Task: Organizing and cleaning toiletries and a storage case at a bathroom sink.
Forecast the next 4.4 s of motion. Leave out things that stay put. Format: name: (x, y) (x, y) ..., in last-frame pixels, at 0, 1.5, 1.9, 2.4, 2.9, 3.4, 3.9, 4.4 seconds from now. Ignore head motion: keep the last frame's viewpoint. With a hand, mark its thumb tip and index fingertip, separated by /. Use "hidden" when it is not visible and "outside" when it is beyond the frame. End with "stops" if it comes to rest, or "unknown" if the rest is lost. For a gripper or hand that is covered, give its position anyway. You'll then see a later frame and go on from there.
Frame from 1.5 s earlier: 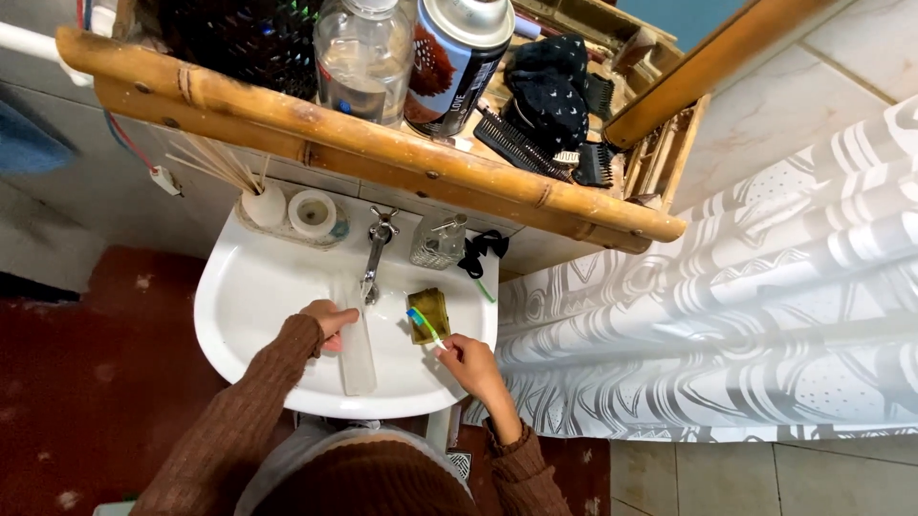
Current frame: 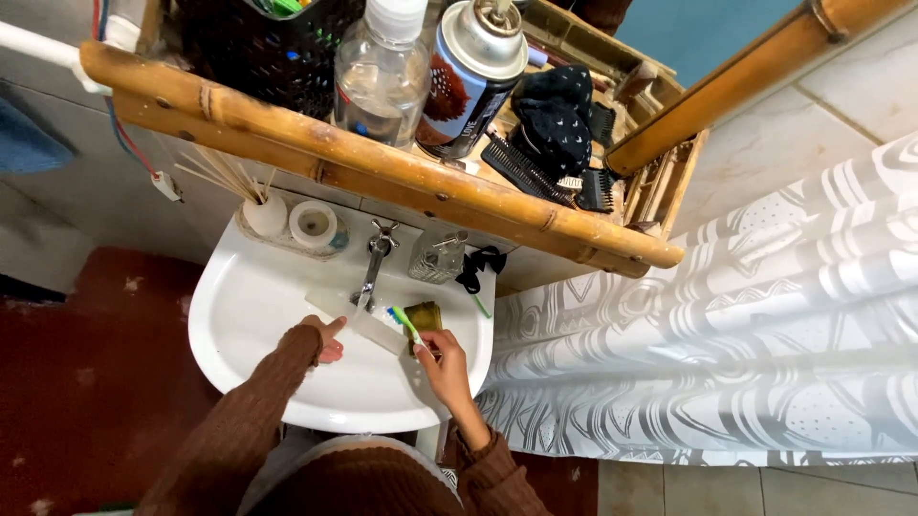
green and white toothbrush: (412, 333) (309, 318) (309, 304) (330, 200) outside outside stops
clear plastic toothbrush case: (359, 322) (334, 357) (344, 349) (390, 334) (389, 339) (368, 356) (364, 367) (402, 369)
left hand: (345, 319)/(334, 340) (332, 320)/(314, 330) (345, 324)/(308, 325) (272, 269)/(272, 247) outside (204, 312)/(120, 294) (357, 353)/(347, 373) (388, 354)/(399, 360)
right hand: (416, 347)/(417, 340) (342, 346)/(340, 334) (347, 342)/(353, 327) (398, 326)/(399, 316) (400, 331)/(399, 322) (380, 349)/(381, 335) (373, 357)/(373, 347) (420, 362)/(421, 355)

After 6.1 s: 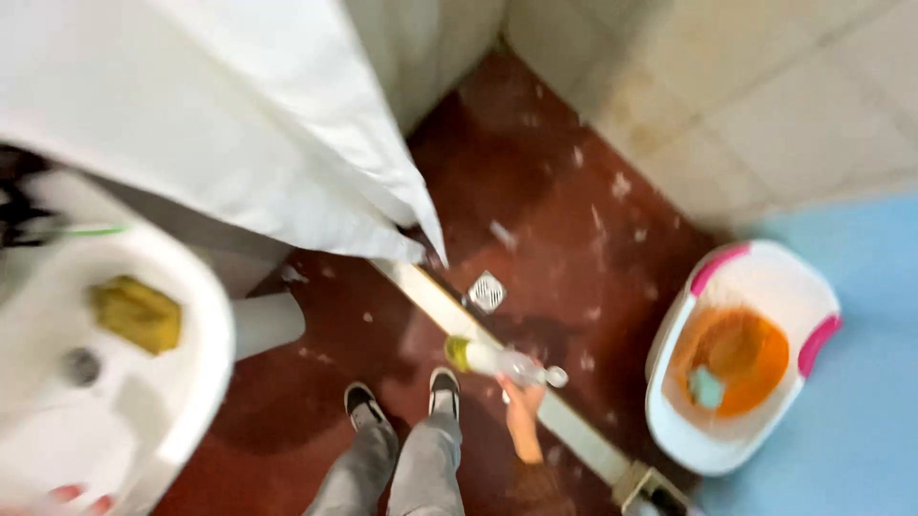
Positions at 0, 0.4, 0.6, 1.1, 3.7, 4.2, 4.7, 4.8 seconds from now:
clear plastic toothbrush case: hidden (79, 452) (69, 485) outside outside outside outside outside
yellow and green sponge: (138, 314) (138, 314) (138, 314) (138, 314) (76, 361) outside (104, 439) (67, 461)
translucent dish soap bottle: (499, 361) (378, 432) (299, 398) (140, 216) hidden hidden hidden hidden
right hand: (499, 375)/(522, 356) (381, 429)/(379, 375) (220, 406)/(246, 319) (120, 291)/(108, 272) outside/(21, 352) outside outside/(44, 466) outside

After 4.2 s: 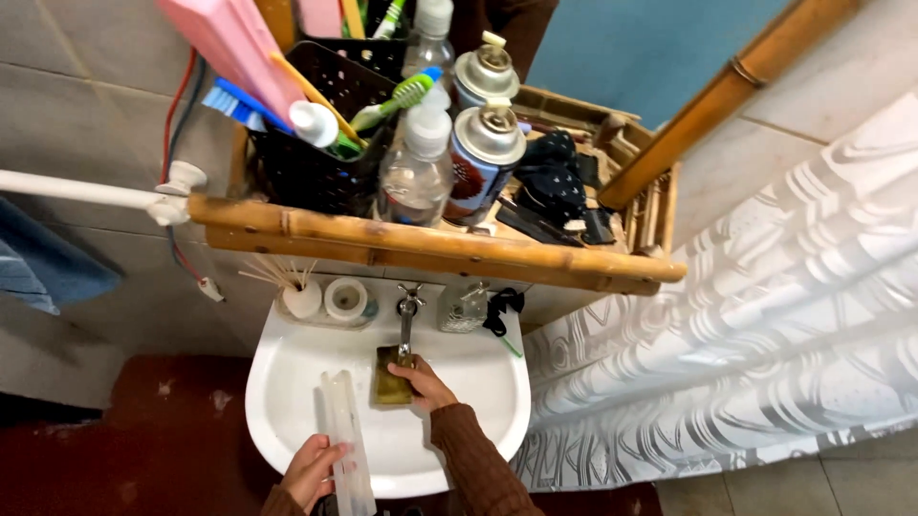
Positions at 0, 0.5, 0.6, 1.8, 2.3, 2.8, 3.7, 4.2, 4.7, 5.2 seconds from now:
clear plastic toothbrush case: (344, 443) (329, 438) (328, 436) (343, 451) (333, 443) (340, 424) (337, 418) (335, 403) (342, 401) (350, 391)
yellow and green sponge: (393, 376) (393, 406) (389, 405) (356, 424) (353, 414) (353, 395) (349, 416) (350, 458) (368, 458) (356, 393)
left hand: (339, 448)/(343, 444) (329, 432)/(322, 435) (330, 433)/(321, 437) (343, 435)/(325, 430) (337, 432)/(329, 425) (341, 417)/(337, 398) (336, 404)/(329, 392) (335, 397)/(324, 389) (344, 394)/(335, 384) (348, 382)/(343, 373)
right hand: (388, 373)/(396, 357) (387, 379)/(382, 397) (386, 376)/(376, 389) (366, 428)/(356, 422) (368, 420)/(351, 404) (354, 392)/(351, 381) (349, 408)/(348, 402) (367, 453)/(366, 452) (376, 454)/(374, 454) (375, 395)/(372, 391)

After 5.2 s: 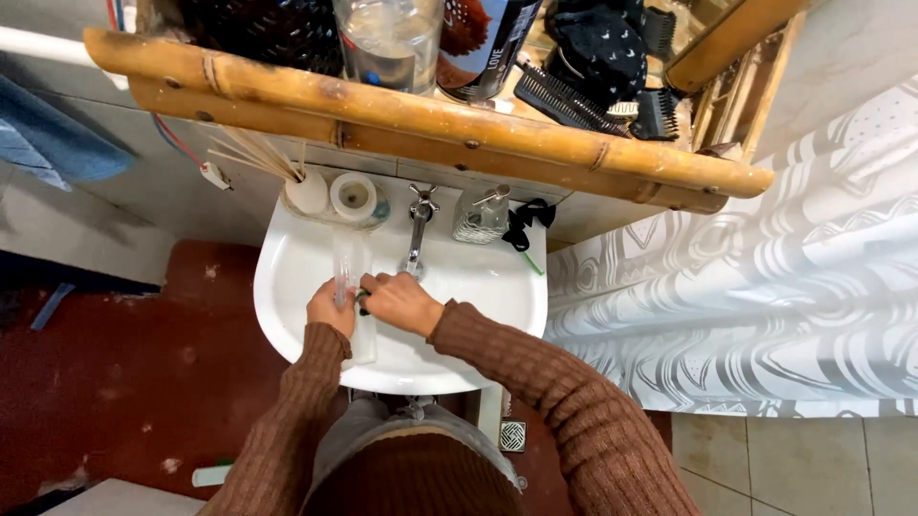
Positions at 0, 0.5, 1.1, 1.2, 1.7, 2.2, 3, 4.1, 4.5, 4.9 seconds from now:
clear plastic toothbrush case: (353, 298) (365, 304) (371, 307) (369, 314) (356, 298) (370, 304) (388, 331) (364, 323) (390, 301) (383, 311)
yellow and green sponge: (364, 298) (381, 248) (372, 268) (368, 303) (364, 349) (369, 280) (389, 274) (415, 284) (413, 278) (413, 274)
left hand: (350, 289)/(346, 279) (367, 300)/(364, 286) (356, 280)/(359, 261) (348, 281)/(345, 264) (332, 282)/(338, 263) (346, 273)/(354, 257) (379, 303)/(384, 287) (375, 311)/(353, 294) (404, 317)/(377, 281) (380, 295)/(386, 295)
right hand: (378, 305)/(375, 301) (390, 256)/(388, 254) (370, 254)/(370, 245) (364, 291)/(359, 280) (376, 358)/(370, 351) (370, 305)/(367, 271) (390, 294)/(390, 267) (413, 267)/(414, 261) (405, 256)/(401, 256) (408, 246)/(399, 247)

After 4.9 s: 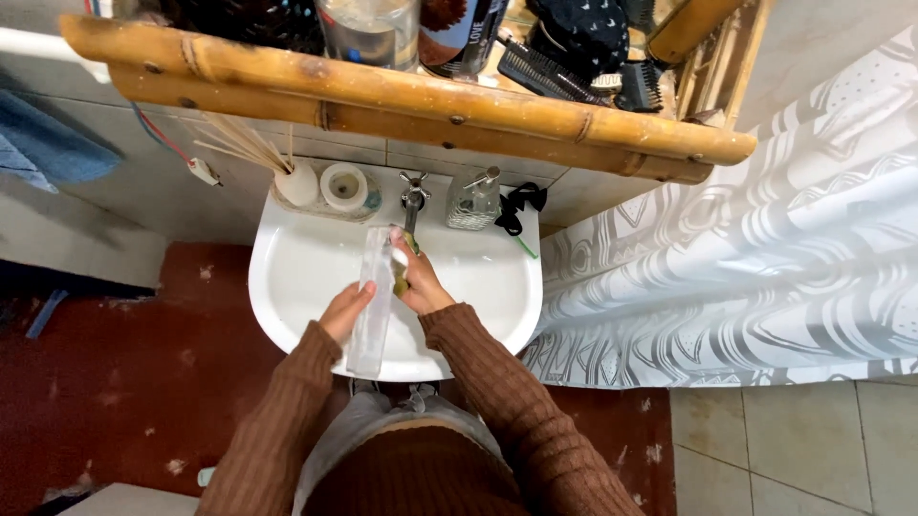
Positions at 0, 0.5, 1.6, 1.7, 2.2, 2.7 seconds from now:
yellow and green sponge: (403, 264) (395, 294) (447, 311) (446, 286) (438, 303) (447, 299)
left hand: (370, 285)/(375, 286) (362, 271)/(376, 284) (376, 327)/(366, 295) (369, 326)/(362, 294) (377, 318)/(366, 294) (386, 328)/(374, 306)
right hand: (398, 235)/(389, 237) (385, 269)/(380, 275) (426, 314)/(420, 288) (436, 292)/(428, 278) (426, 290)/(415, 287) (442, 325)/(427, 293)

